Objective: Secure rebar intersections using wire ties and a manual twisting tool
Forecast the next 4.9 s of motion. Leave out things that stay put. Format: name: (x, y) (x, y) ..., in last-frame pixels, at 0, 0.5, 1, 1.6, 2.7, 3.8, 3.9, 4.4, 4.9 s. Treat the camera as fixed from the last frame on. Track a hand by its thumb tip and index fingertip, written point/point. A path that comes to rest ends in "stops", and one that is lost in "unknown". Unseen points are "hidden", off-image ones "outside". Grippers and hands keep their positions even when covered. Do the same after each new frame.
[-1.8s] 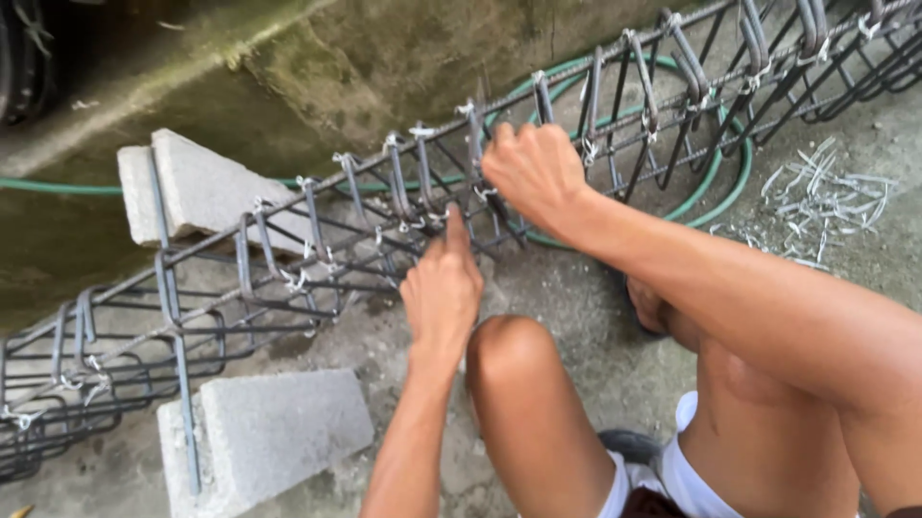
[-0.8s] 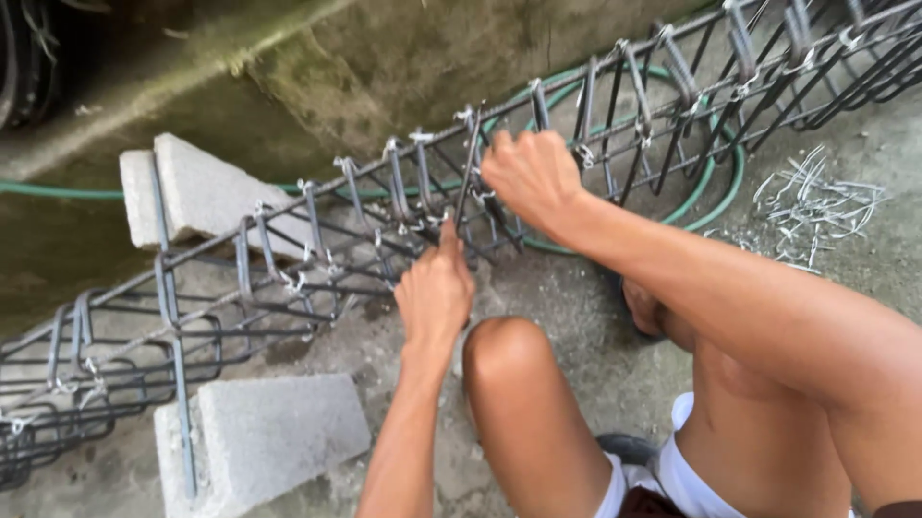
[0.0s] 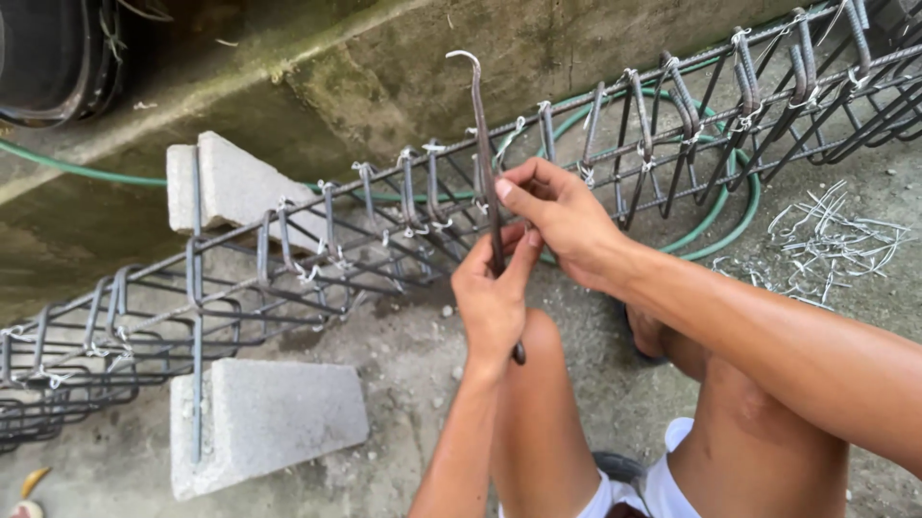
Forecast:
hooked steel twisting tool: (491, 209) (491, 261) (452, 251) (498, 424) (495, 410) (488, 404) (496, 390) (487, 374) (480, 376)
silver wire tie: (507, 147) (537, 241) (527, 266) (521, 393) (524, 411) hidden hidden hidden hidden
left hand: (541, 236)/(533, 229) (527, 283)/(528, 291) (489, 301)/(493, 301) (513, 431)/(525, 430) (507, 408)/(519, 414) (497, 415)/(498, 414) (498, 406)/(503, 406) (487, 391)/(490, 382) (484, 388)/(486, 377)
right hand: (501, 190)/(503, 183) (534, 179)/(531, 213) (532, 210)/(515, 228) (506, 363)/(498, 366) (517, 402)/(517, 402) (482, 335)/(474, 339) (489, 344)/(479, 341) (491, 348)/(481, 340) (481, 346)/(473, 340)

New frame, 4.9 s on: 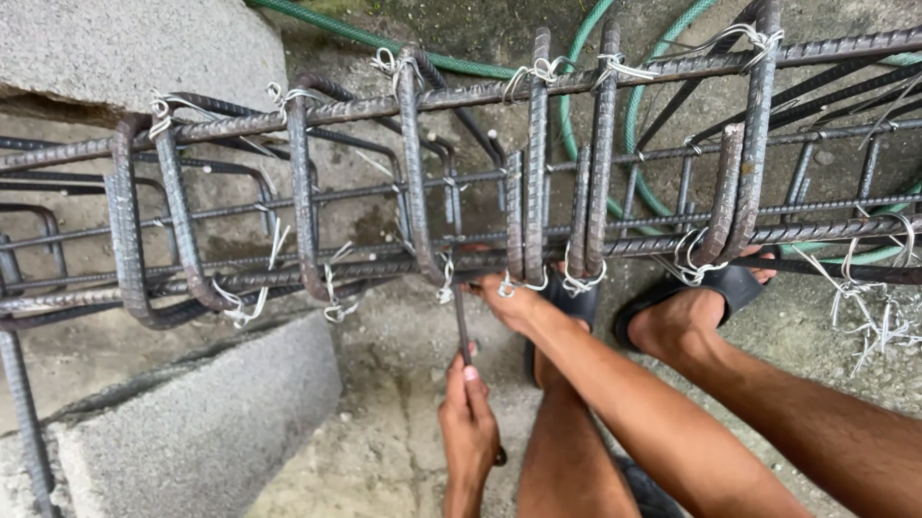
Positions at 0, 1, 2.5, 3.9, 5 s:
right hand: (462, 270)/(450, 254) (477, 284)/(461, 267) (478, 270)/(466, 271) (471, 276)/(464, 268) (467, 280)/(464, 290)

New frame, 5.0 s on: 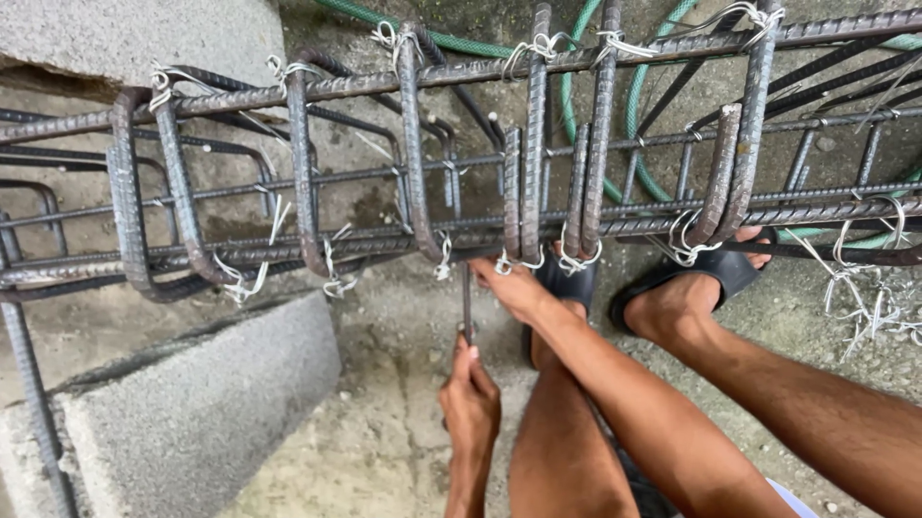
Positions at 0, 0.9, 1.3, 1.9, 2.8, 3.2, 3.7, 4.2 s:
right hand: (472, 264)/(469, 274) (494, 264)/(486, 255) (485, 258)/(483, 248) (488, 259)/(482, 266) (479, 263)/(465, 246) (487, 261)/(475, 257) (475, 264)/(464, 262) (475, 267)/(468, 270)

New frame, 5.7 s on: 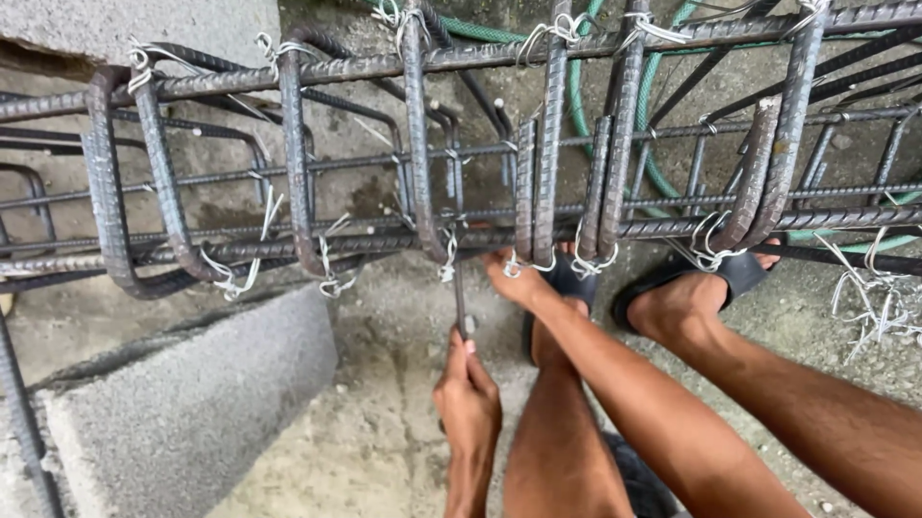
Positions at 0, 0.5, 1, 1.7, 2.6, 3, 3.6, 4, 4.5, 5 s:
hooked steel twisting tool: (462, 325) (463, 331) (475, 325) (484, 322) (474, 317) (471, 317) (475, 315) (462, 328) (459, 335) (457, 323)
left hand: (470, 355)/(459, 325) (467, 364)/(463, 334) (482, 346)/(490, 325) (486, 337)/(498, 319) (483, 345)/(481, 323) (479, 344)/(474, 321) (483, 343)/(477, 321) (470, 366)/(452, 343) (466, 372)/(450, 340) (458, 352)/(446, 330)
right hand: (482, 252)/(472, 235) (487, 259)/(478, 248) (480, 255)/(470, 249) (480, 254)/(472, 247) (476, 254)/(461, 246) (478, 253)/(467, 252) (464, 251)/(459, 258) (469, 249)/(450, 234) (470, 252)/(455, 256) (468, 263)/(458, 251)

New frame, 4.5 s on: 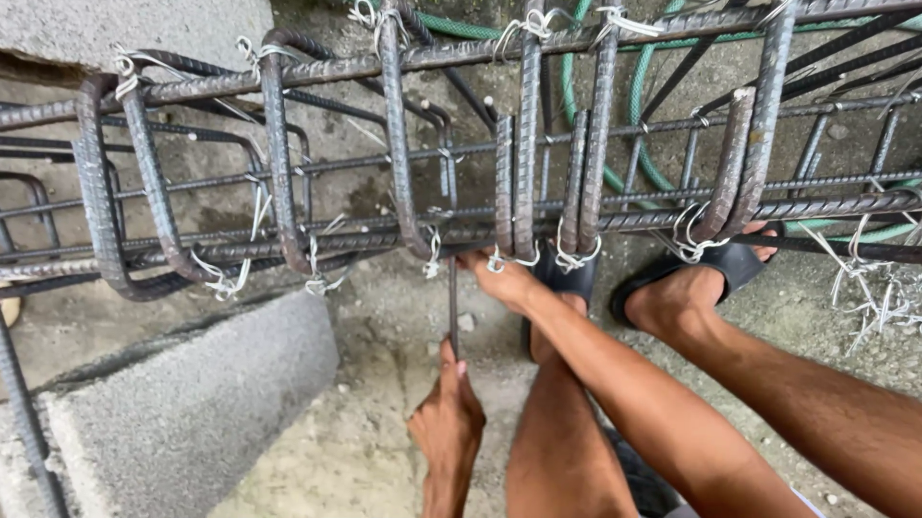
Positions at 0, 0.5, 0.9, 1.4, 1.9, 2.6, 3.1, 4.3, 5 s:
hooked steel twisting tool: (454, 334) (451, 321) (454, 327) (456, 331) (471, 331) (468, 330) (461, 333) (469, 328) (475, 328)
left hand: (461, 370)/(444, 338) (453, 350)/(440, 329) (461, 364)/(449, 333) (464, 373)/(446, 337) (480, 365)/(480, 332) (475, 361)/(474, 328) (472, 372)/(465, 338) (478, 368)/(464, 341) (483, 365)/(469, 337)
right hand: (464, 251)/(450, 255) (462, 262)/(452, 250) (465, 257)/(451, 243) (475, 263)/(456, 246) (469, 257)/(460, 247) (469, 259)/(461, 262) (461, 258)/(449, 242) (465, 248)/(455, 257) (480, 242)/(468, 262)

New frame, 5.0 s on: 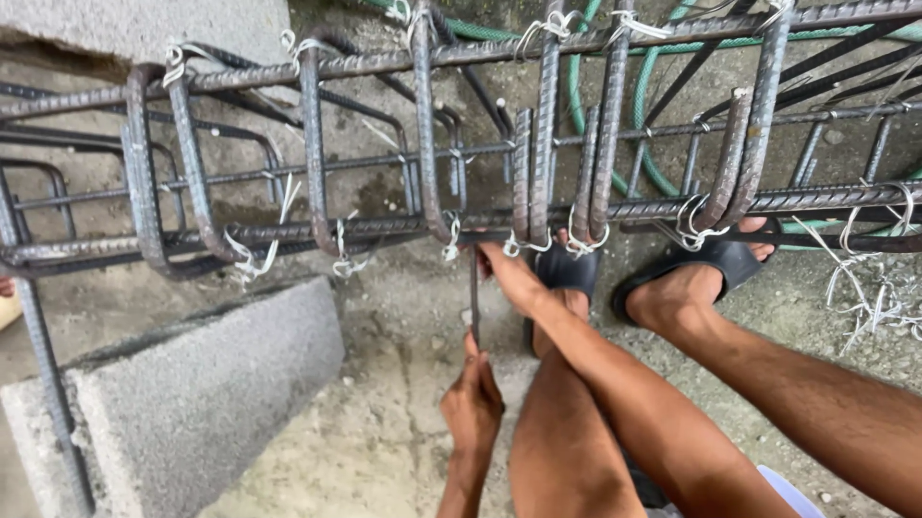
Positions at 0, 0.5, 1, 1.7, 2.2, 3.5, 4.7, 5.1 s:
hooked steel twisting tool: (475, 324) (472, 321) (472, 324) (466, 342) (467, 341) (480, 343) stops
left hand: (483, 360)/(469, 332) (482, 357)/(466, 331) (483, 359)/(474, 331) (480, 415)/(482, 374) (448, 433)/(478, 405) (482, 423)/(491, 387) (529, 437)/(504, 436) (483, 398)/(491, 387)
right hand: (480, 239)/(468, 259) (474, 239)/(468, 238) (476, 245)/(478, 272) (470, 232)/(467, 258) (465, 231)/(457, 253) (469, 227)/(461, 248) (454, 242)/(448, 255) (451, 251)/(451, 248)

